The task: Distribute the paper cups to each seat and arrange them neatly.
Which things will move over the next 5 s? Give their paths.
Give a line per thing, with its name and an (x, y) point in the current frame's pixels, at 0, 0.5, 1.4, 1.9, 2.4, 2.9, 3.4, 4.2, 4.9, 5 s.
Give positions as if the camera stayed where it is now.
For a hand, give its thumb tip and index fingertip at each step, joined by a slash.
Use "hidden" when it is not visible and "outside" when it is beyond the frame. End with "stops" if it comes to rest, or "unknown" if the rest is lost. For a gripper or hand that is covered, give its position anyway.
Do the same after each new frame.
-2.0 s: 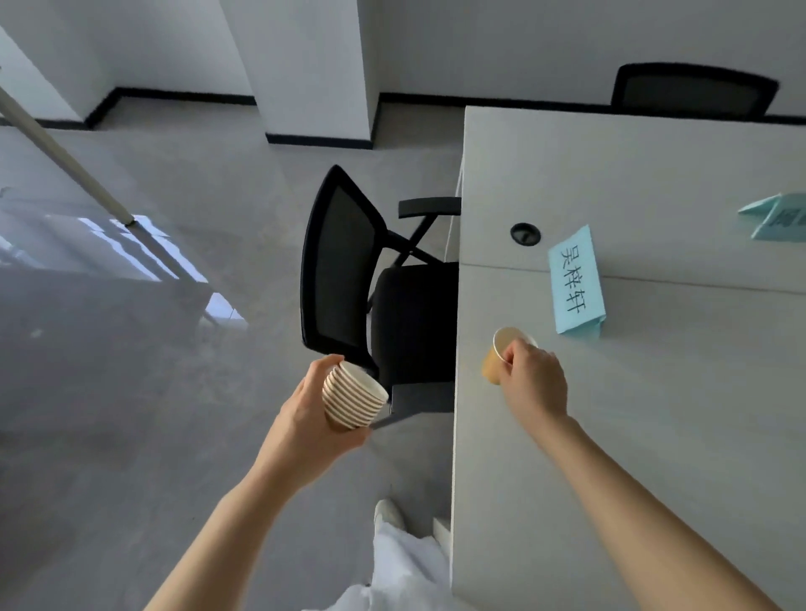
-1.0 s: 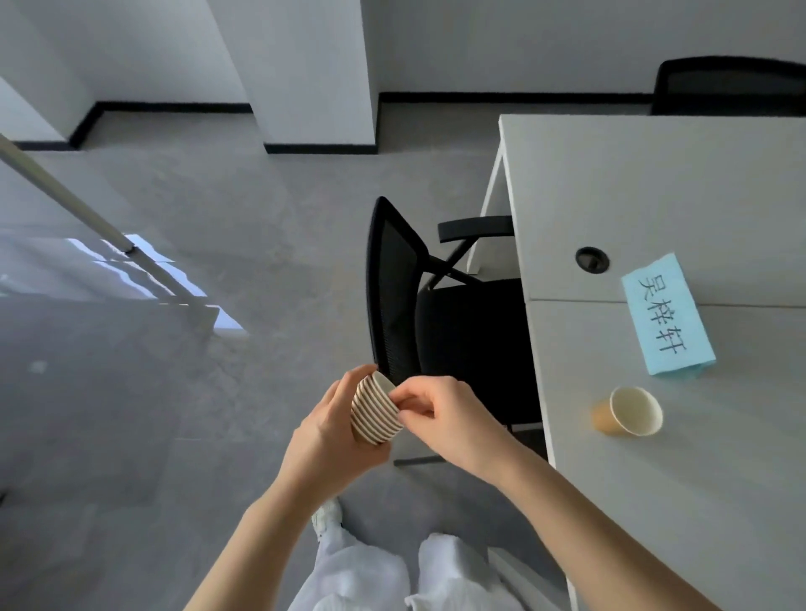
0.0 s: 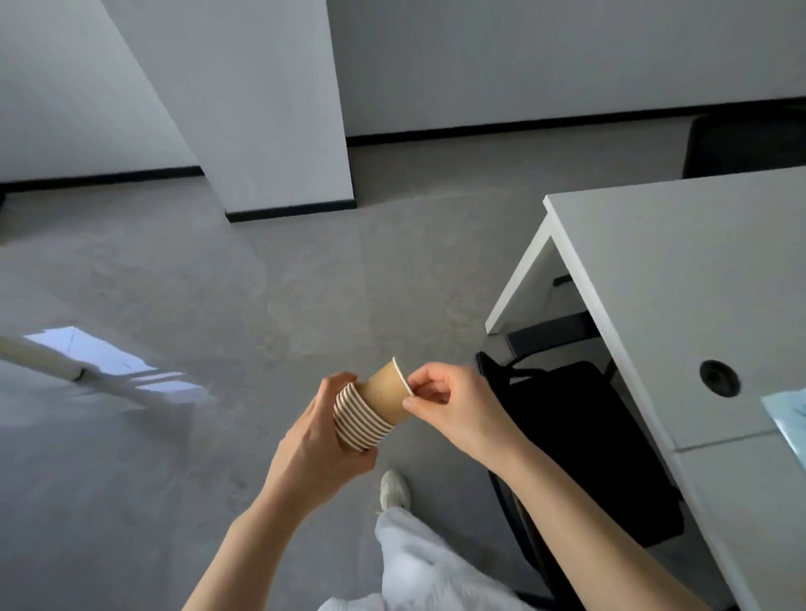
stack of paper cups: (360, 417) (368, 238) (450, 103) (565, 59) (628, 42) (726, 49) (803, 65) outside outside outside
brown paper cup: (387, 391) (387, 233) (477, 110) (596, 97) (654, 105) (743, 145) outside stops
left hand: (375, 456)/(358, 384) (374, 264)/(369, 221) (444, 124)/(458, 88) (561, 71)/(571, 52) (617, 53)/(640, 33) (711, 60)/(738, 44) (784, 76)/outside (803, 62)/outside outside outside
right hand: (407, 401)/(404, 393) (392, 230)/(391, 223) (489, 101)/(492, 96) (607, 88)/(611, 83) (665, 84)/(669, 91) (756, 123)/(757, 129) outside outside outside outside

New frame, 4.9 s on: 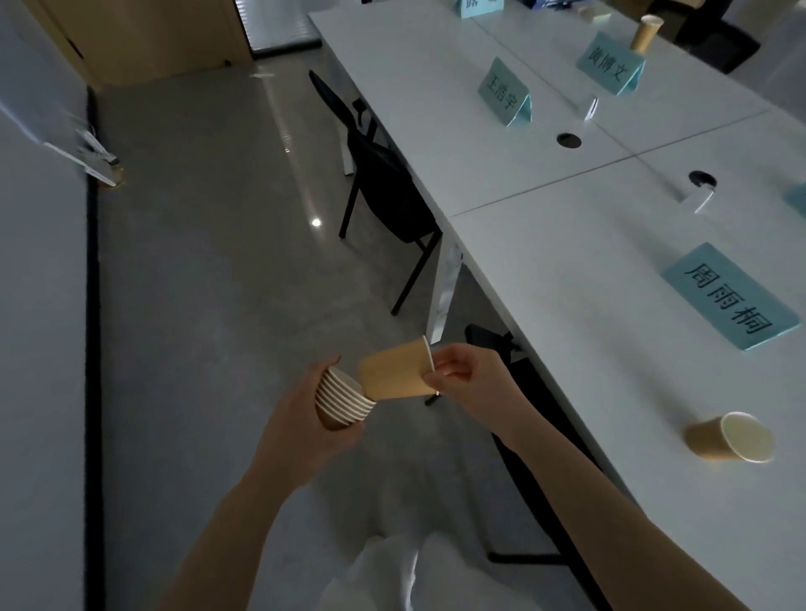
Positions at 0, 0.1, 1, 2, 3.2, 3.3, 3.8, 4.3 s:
stack of paper cups: (343, 398) (328, 379) (357, 146) (365, 59) (322, 42) (306, 36) outside outside
brown paper cup: (398, 370) (398, 359) (430, 213) (468, 160) (476, 169) (476, 169) (476, 169) hidden
left hand: (363, 425)/(341, 360) (348, 405)/(326, 343) (370, 170)/(356, 133) (368, 77)/(365, 51) (327, 57)/(327, 33) (311, 48)/(311, 27) (248, 11)/outside outside
right hand: (425, 377)/(425, 367) (420, 361)/(421, 353) (435, 170)/(436, 169) (454, 117)/(454, 119) (333, 37)/(331, 38) (318, 28)/(315, 30) outside outside

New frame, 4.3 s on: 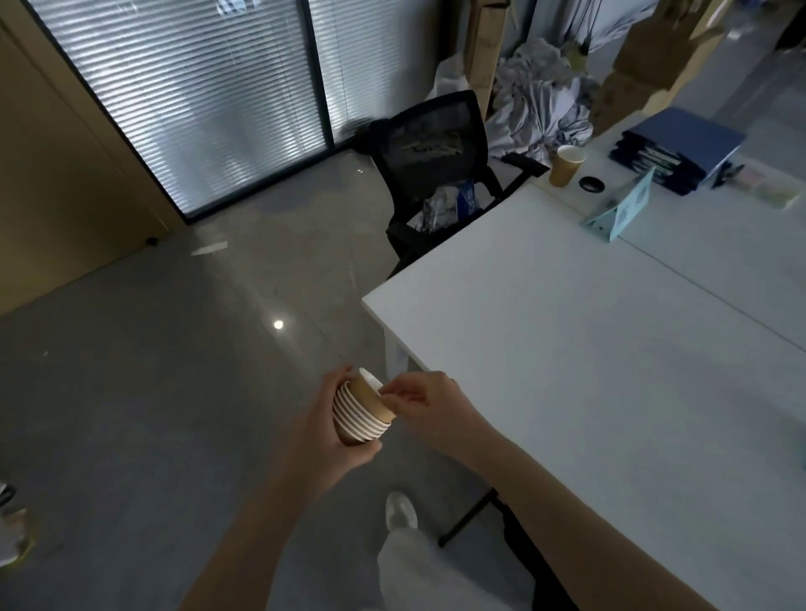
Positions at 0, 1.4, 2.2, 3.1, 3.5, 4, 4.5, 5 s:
stack of paper cups: (360, 409) (395, 189) (464, 224) (453, 232) stops
brown paper cup: (567, 165) (567, 165) (567, 165) (567, 165) (567, 165) (567, 165) (566, 166) (589, 231)
left hand: (383, 447)/(359, 368) (404, 149)/(390, 157) (480, 201)/(469, 199) (453, 214)/(457, 211) (473, 190)/(478, 189) (526, 214)/(538, 208) (521, 219)/(533, 211) (527, 224)/(528, 214)
right hand: (385, 396)/(375, 394) (387, 195)/(393, 191) (466, 215)/(467, 216) (458, 224)/(461, 233) (486, 196)/(491, 185) (557, 159)/(587, 172) (553, 161)/(578, 172) (571, 220)/(595, 232)

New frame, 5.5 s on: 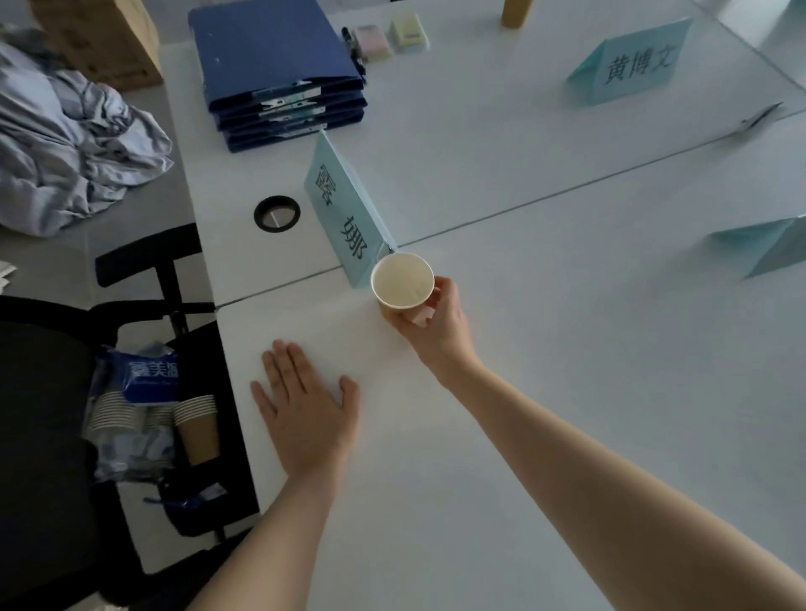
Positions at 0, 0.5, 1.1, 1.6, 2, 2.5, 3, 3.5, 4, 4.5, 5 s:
left hand: (339, 380)/(286, 350) (333, 423)/(309, 384) outside outside outside outside outside outside outside outside outside
right hand: (386, 310)/(420, 284) (518, 466)/(531, 424) outside outside outside outside outside outside outside outside outside

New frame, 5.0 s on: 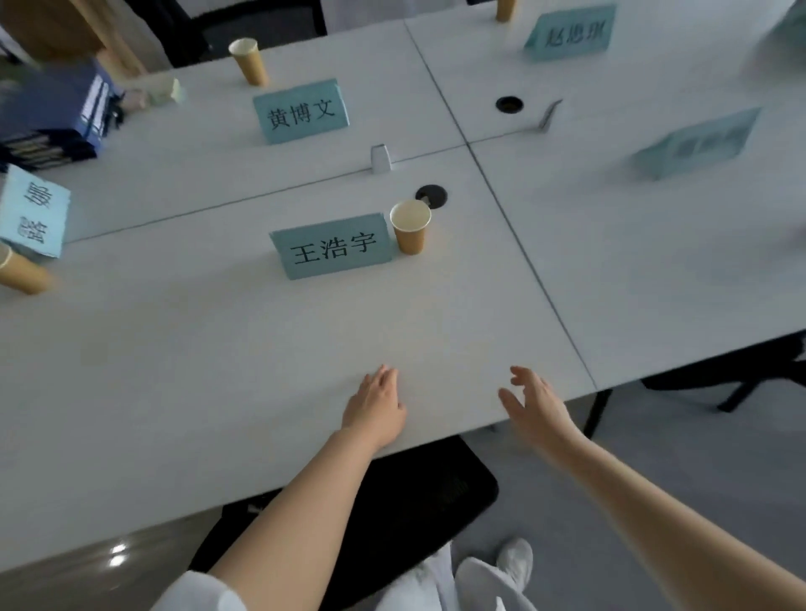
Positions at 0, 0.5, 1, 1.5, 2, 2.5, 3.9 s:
brown paper cup: outside outside outside outside outside outside (766, 125)
left hand: (397, 400)/(390, 367) (666, 433)/(650, 404) outside outside outside (794, 230)/(762, 213) (788, 211)/(731, 204)
right hand: (501, 390)/(511, 371) (794, 460)/(786, 435) outside outside outside outside outside

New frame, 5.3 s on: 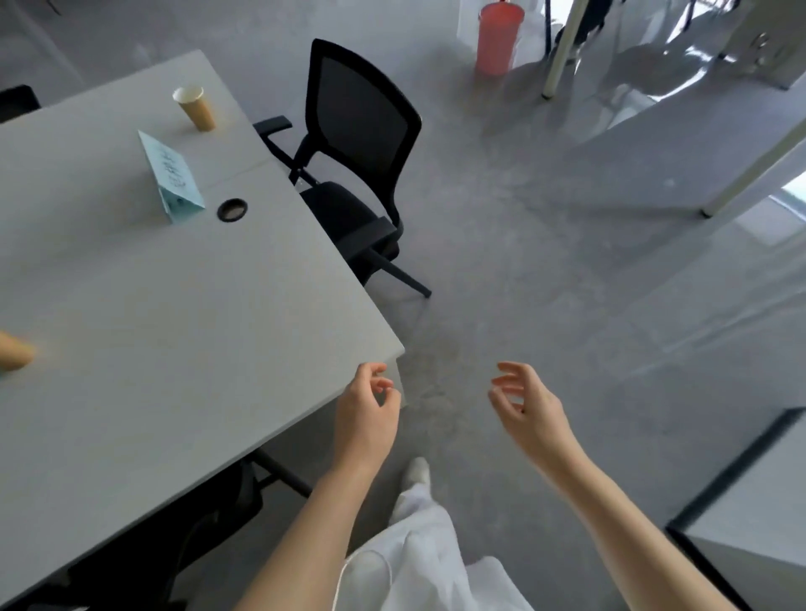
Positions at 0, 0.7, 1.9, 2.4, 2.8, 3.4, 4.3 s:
brown paper cup: (195, 107) (195, 107) (195, 107) (195, 107) (195, 107) (192, 106) (151, 132)
left hand: (390, 391)/(387, 371) (394, 190)/(387, 182) (340, 68)/(330, 73) (318, 54)/(309, 61) (275, 65)/(265, 74) (225, 149)/(211, 171) (228, 154)/(210, 175)
right hand: (493, 395)/(498, 370) (476, 170)/(471, 160) (354, 2)/(342, 7) (306, 7)/(296, 13) (254, 26)/(243, 34) (208, 111)/(180, 106) (189, 122)/(168, 121)

